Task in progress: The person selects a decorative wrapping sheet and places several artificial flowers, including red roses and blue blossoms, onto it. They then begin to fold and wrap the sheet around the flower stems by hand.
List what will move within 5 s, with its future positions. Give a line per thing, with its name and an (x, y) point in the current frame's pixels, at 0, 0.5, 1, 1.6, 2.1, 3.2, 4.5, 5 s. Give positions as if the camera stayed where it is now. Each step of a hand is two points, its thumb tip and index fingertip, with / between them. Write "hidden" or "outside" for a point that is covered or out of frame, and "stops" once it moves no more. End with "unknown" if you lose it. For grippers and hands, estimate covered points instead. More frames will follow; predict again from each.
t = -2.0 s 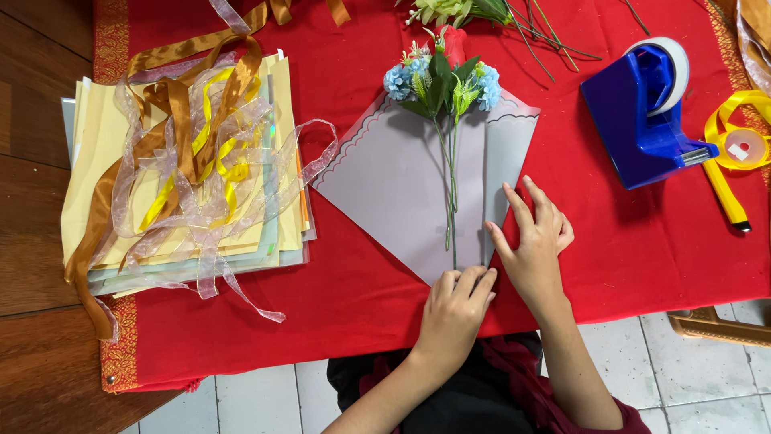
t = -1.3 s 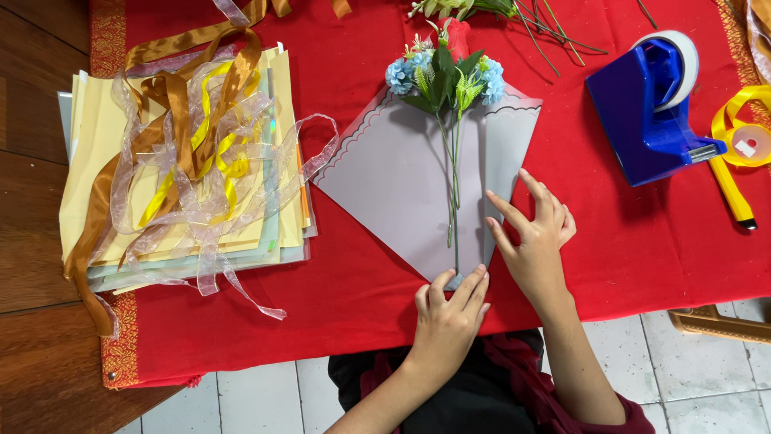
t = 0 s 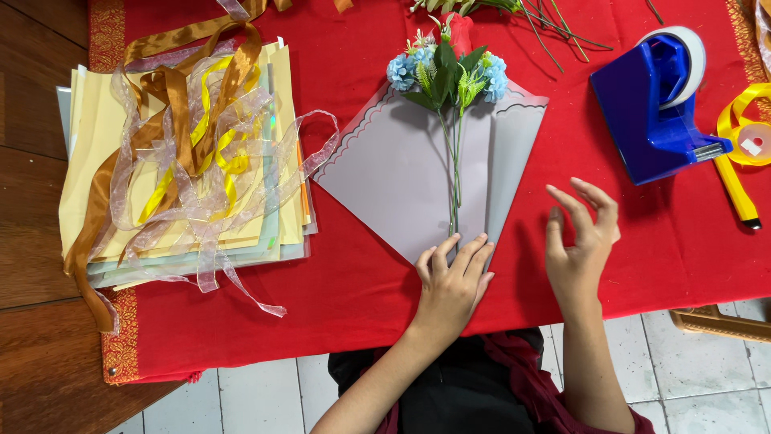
small piece of clear tape: hidden hidden hidden (702, 143) (719, 142) (591, 212) (487, 221) hidden
right hand: (556, 211)/(549, 190) (565, 224)/(552, 203) (750, 139)/(739, 135) (711, 124)/(721, 125) (728, 141)/(737, 149) (598, 213)/(602, 206) (488, 223)/(494, 184) (500, 205)/(523, 180)

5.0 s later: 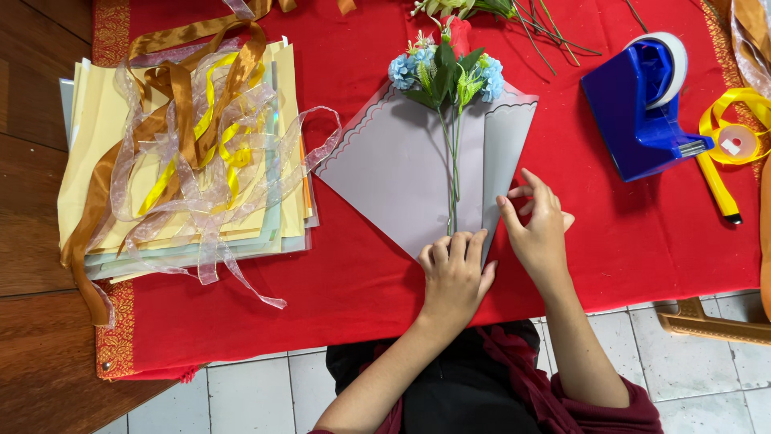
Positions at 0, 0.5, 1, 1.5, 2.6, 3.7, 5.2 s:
left hand: (490, 263)/(483, 234) (481, 263)/(464, 222) (459, 240)/(462, 207) (455, 228)/(453, 198) (489, 249)/(490, 239) (508, 267)/(510, 243) (481, 183)/(487, 181)
right hand: (497, 198)/(520, 174) (472, 208)/(486, 177) (480, 218)/(501, 175) (466, 229)/(458, 201) (501, 214)/(500, 208) (508, 201)/(501, 191) (500, 203)/(504, 205)

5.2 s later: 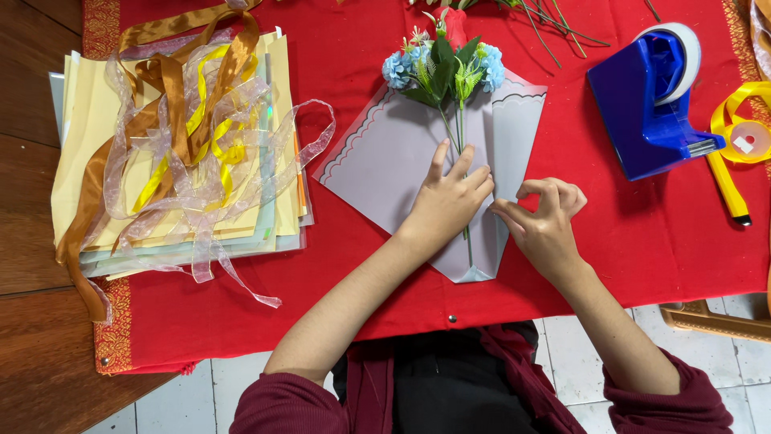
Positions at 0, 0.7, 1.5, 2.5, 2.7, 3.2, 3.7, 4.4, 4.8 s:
lilac-grey wrapping sheet with scalloped border: (442, 171) (439, 171) (459, 166) (456, 165) (457, 166) (455, 165) (456, 164) (450, 165) (448, 162)
small piece of clear tape: (494, 206) (502, 235) (705, 163) (703, 161) (703, 161) (703, 161) (703, 161) hidden hidden
left hand: (479, 182)/(486, 180) (477, 185)/(480, 186) (466, 185)/(485, 176) (468, 227)/(499, 211) (505, 271)/(510, 261) (505, 277)/(500, 249) (492, 269)/(495, 252) (482, 262)/(487, 254) (480, 266)/(489, 248)
right hand: (499, 204)/(502, 205) (513, 234)/(508, 236) (721, 152)/(723, 151) unknown

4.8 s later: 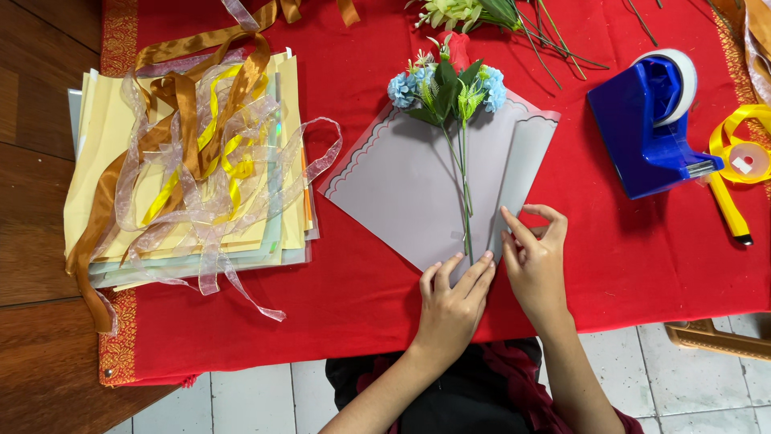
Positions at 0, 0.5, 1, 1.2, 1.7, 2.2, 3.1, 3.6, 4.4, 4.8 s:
lilac-grey wrapping sheet with scalloped border: (452, 178) (450, 180) (451, 184) (447, 184) (458, 184) (449, 184) (442, 186) stops
left hand: (483, 281)/(493, 264) (487, 275)/(492, 252) (487, 208)/(485, 176) (486, 209)/(482, 178) (482, 202)/(479, 173) (416, 180)/(420, 156) (423, 150)/(406, 134) (409, 152)/(393, 134) (339, 202)/(317, 186) (336, 182)/(326, 182)
right hand: (506, 235)/(502, 208) (496, 228)/(530, 198) (513, 228)/(530, 198) (497, 239)/(497, 212) (512, 236)/(547, 196) (486, 243)/(471, 233) (495, 254)/(502, 228) (468, 268)/(451, 248) (466, 268)/(450, 252) (463, 254)/(447, 241)

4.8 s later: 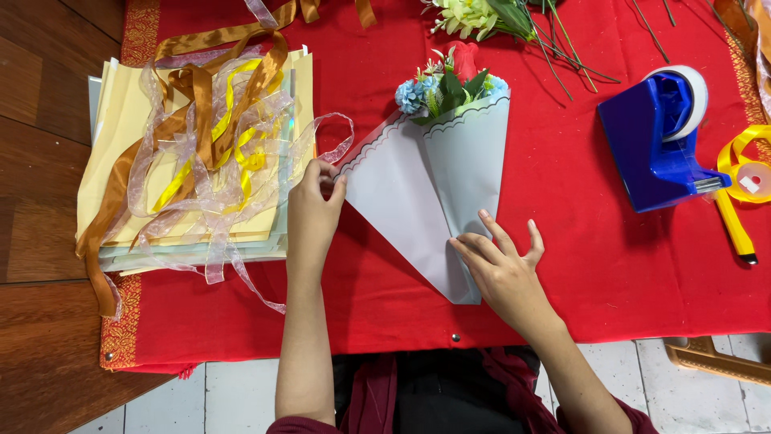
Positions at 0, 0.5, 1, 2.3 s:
lilac-grey wrapping sheet with scalloped border: (448, 193) (474, 189) (451, 193) (446, 189)
left hand: (346, 179)/(336, 178) (508, 129)/(500, 95) (372, 209)/(357, 193) (493, 298)/(476, 277)
right hand: (467, 258)/(452, 243) (474, 248)/(482, 235) (477, 238)/(473, 240) (497, 171)/(512, 127)

